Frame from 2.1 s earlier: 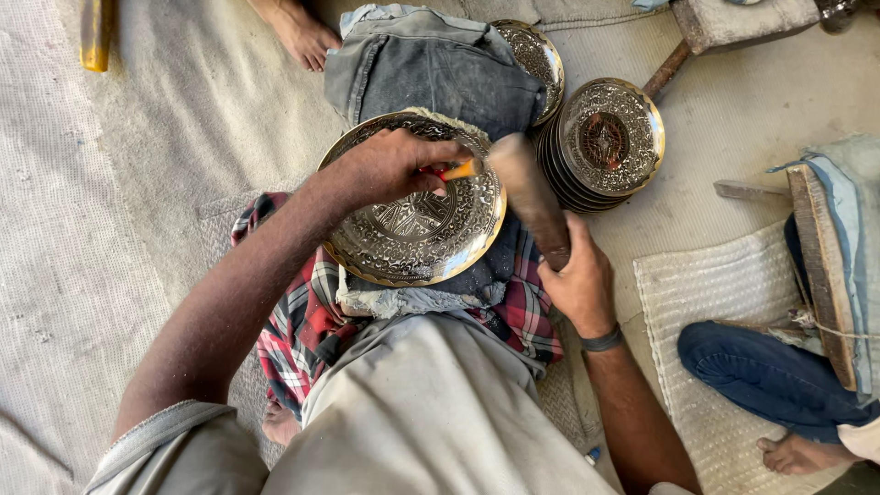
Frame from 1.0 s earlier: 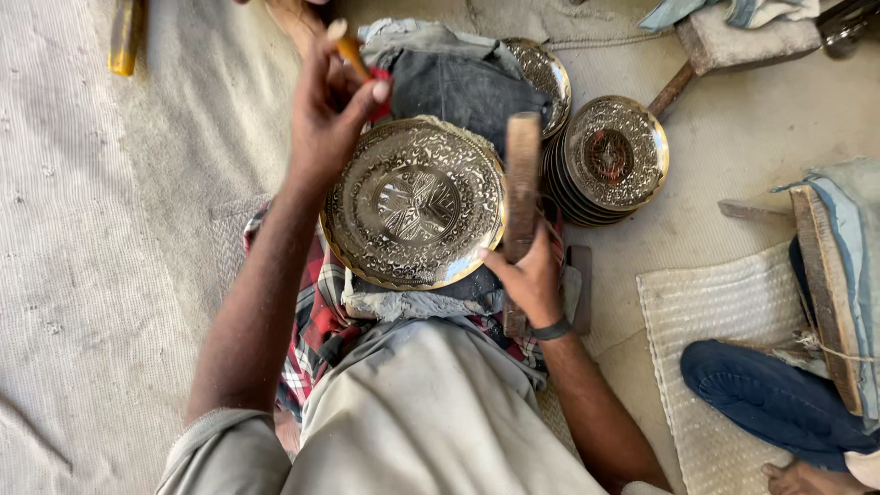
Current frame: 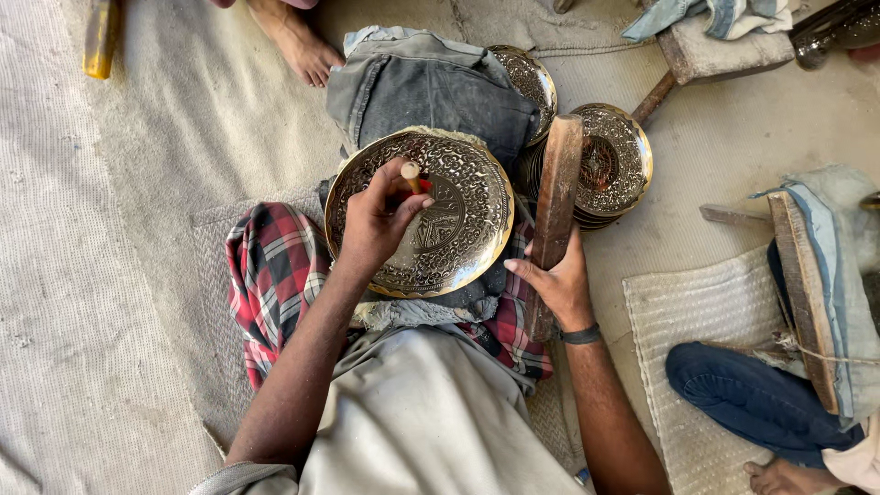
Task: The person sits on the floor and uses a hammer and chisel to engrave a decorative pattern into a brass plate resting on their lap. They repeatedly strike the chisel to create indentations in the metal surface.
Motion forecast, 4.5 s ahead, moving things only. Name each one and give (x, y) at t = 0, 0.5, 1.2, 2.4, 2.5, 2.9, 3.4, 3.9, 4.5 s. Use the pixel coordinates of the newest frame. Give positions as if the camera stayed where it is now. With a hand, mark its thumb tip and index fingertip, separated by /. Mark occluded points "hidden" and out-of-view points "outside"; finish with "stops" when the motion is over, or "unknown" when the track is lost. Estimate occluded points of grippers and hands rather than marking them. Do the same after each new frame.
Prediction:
wooden mallet stick: (553, 220) (528, 140) (505, 154) (525, 164) (585, 130) (538, 173) (536, 164) (529, 177) (516, 193)
left hand: (427, 197)/(408, 158) (426, 197)/(410, 156) (430, 201)/(415, 172) (429, 201)/(417, 159) (428, 203)/(416, 163) (431, 200)/(421, 162) (434, 200)/(424, 156) (430, 201)/(424, 157) (422, 207)/(403, 175)
right hand: (512, 260)/(547, 223) (535, 189)/(555, 124) (552, 202)/(531, 141) (554, 201)/(558, 141) (551, 193)/(564, 139) (562, 200)/(560, 145) (556, 206)/(563, 154) (565, 215)/(557, 160) (537, 225)/(533, 164)

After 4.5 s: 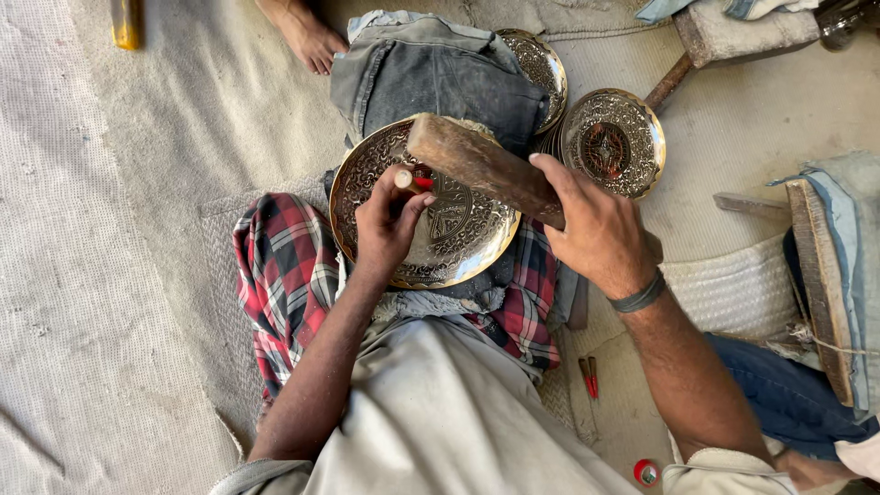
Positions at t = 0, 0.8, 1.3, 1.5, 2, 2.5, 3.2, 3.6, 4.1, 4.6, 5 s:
orange-handled chisel: (415, 183) (420, 180) (420, 193) (419, 192) (422, 180) (422, 183) (439, 167) (442, 165) (439, 166) (440, 165) (441, 158)
wooden mallet stick: (523, 184) (524, 171) (561, 202) (560, 200) (529, 183) (530, 198) (542, 176) (612, 135) (557, 187) (554, 183) (618, 128)
left hand: (427, 198)/(407, 166) (431, 194)/(415, 169) (432, 198)/(419, 180) (430, 197)/(417, 177) (431, 197)/(423, 174) (428, 198)/(423, 169) (445, 189)/(444, 141) (449, 188)/(449, 141) stops
right hand: (544, 217)/(541, 154) (559, 202)/(543, 138) (561, 216)/(542, 151) (557, 212)/(542, 151) (563, 221)/(542, 153) (572, 231)/(548, 167) (548, 220)/(565, 157) (552, 201)/(570, 159) (566, 211)/(578, 150) (565, 206)/(580, 148) (568, 188)/(590, 139)

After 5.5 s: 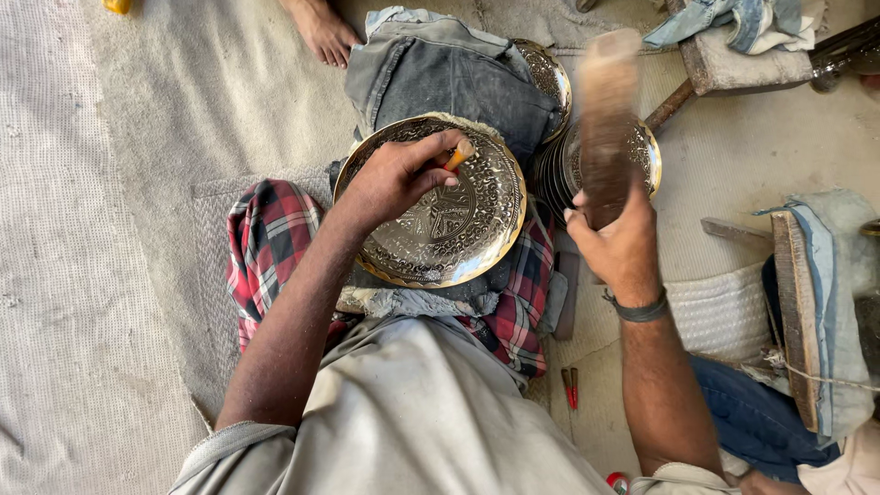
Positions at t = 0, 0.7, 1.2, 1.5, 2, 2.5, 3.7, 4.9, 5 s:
orange-handled chisel: (452, 161) (455, 164) (460, 173) (461, 177) (463, 173) (462, 172) (458, 171) (452, 163) (450, 162)
wooden mallet stick: (606, 148) (556, 193) (548, 212) (558, 201) (558, 194) (592, 174) (562, 179) (557, 173) (580, 164)
left hand: (459, 187)/(465, 143) (456, 187)/(466, 142) (465, 199)/(474, 153) (466, 198)/(474, 159) (464, 195)/(476, 153) (465, 193)/(476, 152) (459, 194)/(473, 153) (457, 188)/(460, 146) (454, 188)/(463, 139)
right hand: (572, 215)/(596, 159) (572, 236)/(595, 175) (557, 252)/(585, 203) (566, 231)/(591, 183) (576, 227)/(597, 175) (573, 227)/(602, 179) (570, 233)/(596, 178) (570, 220)/(591, 166) (570, 226)/(590, 168)

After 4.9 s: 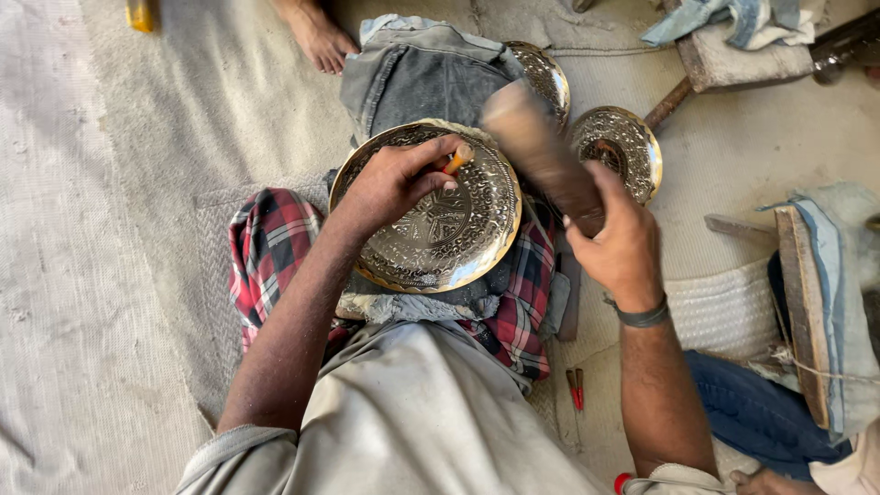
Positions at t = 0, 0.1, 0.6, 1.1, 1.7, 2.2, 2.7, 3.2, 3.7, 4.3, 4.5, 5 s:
orange-handled chisel: (451, 164) (449, 162) (450, 165) (462, 144) (461, 150) (464, 151) (461, 154) stops
wooden mallet stick: (557, 172) (580, 163) (553, 185) (559, 231) (574, 155) (645, 168) (599, 164) (584, 159) (620, 158) (595, 183) (590, 181) (547, 200)
left hand: (456, 188)/(460, 146) (454, 188)/(462, 139) (454, 187)/(462, 140) (463, 170)/(468, 116) (464, 173)/(478, 129) (465, 177)/(478, 127) (462, 177)/(476, 130) (464, 175)/(473, 136) (463, 178)/(478, 134) stops
right hand: (570, 219)/(590, 165) (570, 225)/(589, 167) (568, 228)/(593, 169) (528, 273)/(564, 228) (577, 209)/(604, 158) (571, 215)/(608, 179) (577, 208)/(608, 164) (577, 212)/(608, 169) (571, 220)/(601, 172) (554, 229)/(581, 195) (567, 226)/(598, 183) (559, 235)/(587, 192)

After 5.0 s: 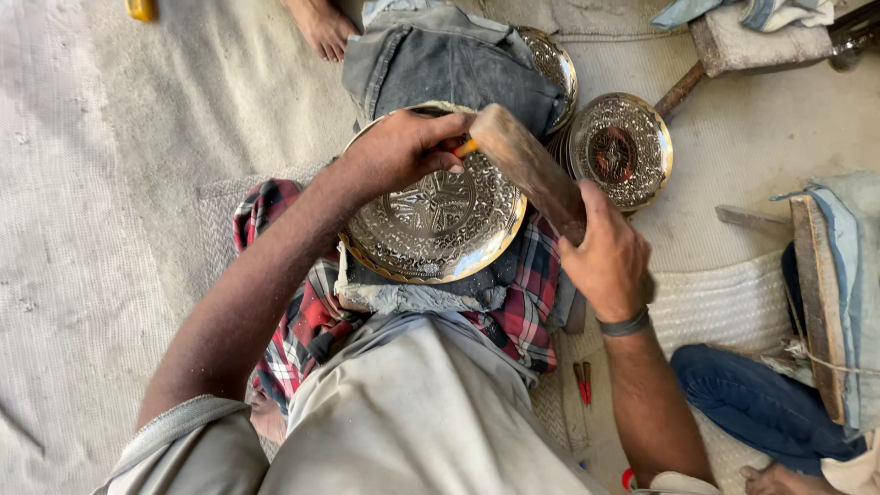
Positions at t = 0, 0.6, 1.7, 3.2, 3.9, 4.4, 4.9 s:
orange-handled chisel: (462, 148) (464, 143) (464, 147) (451, 143) (450, 138) (450, 140) (377, 48)
wooden mallet stick: (547, 188) (585, 189) (566, 173) (543, 183) (544, 167) (548, 176) (578, 162)
left hand: (461, 168)/(477, 120) (463, 165)/(481, 120) (461, 167)/(481, 126) (455, 157)/(467, 121) (451, 157)/(471, 108) (451, 156)/(471, 115) (388, 83)/(381, 32)
right hand: (561, 225)/(589, 179) (556, 241)/(590, 195) (554, 224)/(583, 183) (562, 213)/(589, 175) (568, 207)/(596, 161) (566, 218)/(593, 170) (541, 215)/(567, 173)

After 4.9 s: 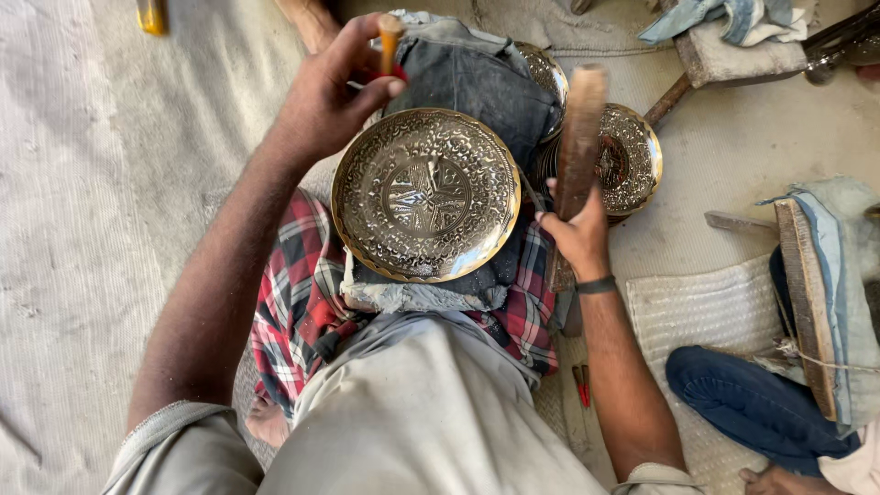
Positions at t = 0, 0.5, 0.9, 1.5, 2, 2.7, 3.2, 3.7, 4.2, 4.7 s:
orange-handled chisel: (388, 58) (388, 57) (383, 62) (389, 155) (431, 140) (428, 137) (430, 150) (424, 143) (431, 155) (429, 154)
wooden mallet stick: (575, 168) (549, 113) (476, 55) (563, 202) (565, 138) (565, 109) (572, 163) (543, 111) (582, 166) (546, 121)
left hand: (398, 90)/(392, 43) (389, 84)/(386, 38) (378, 87)/(365, 44) (410, 172)/(387, 132) (437, 163)/(427, 111) (439, 161)/(428, 114) (439, 164)/(426, 119) (437, 167)/(422, 126) (437, 171)/(423, 134) (442, 176)/(427, 139)
right hand: (540, 219)/(564, 178) (521, 143)/(528, 78) (473, 122)/(496, 45) (524, 235)/(551, 210) (570, 191)/(603, 132) (581, 170)/(602, 98) (593, 189)/(573, 124) (563, 166)/(581, 98) (589, 179)/(569, 116) (568, 177)/(579, 111)

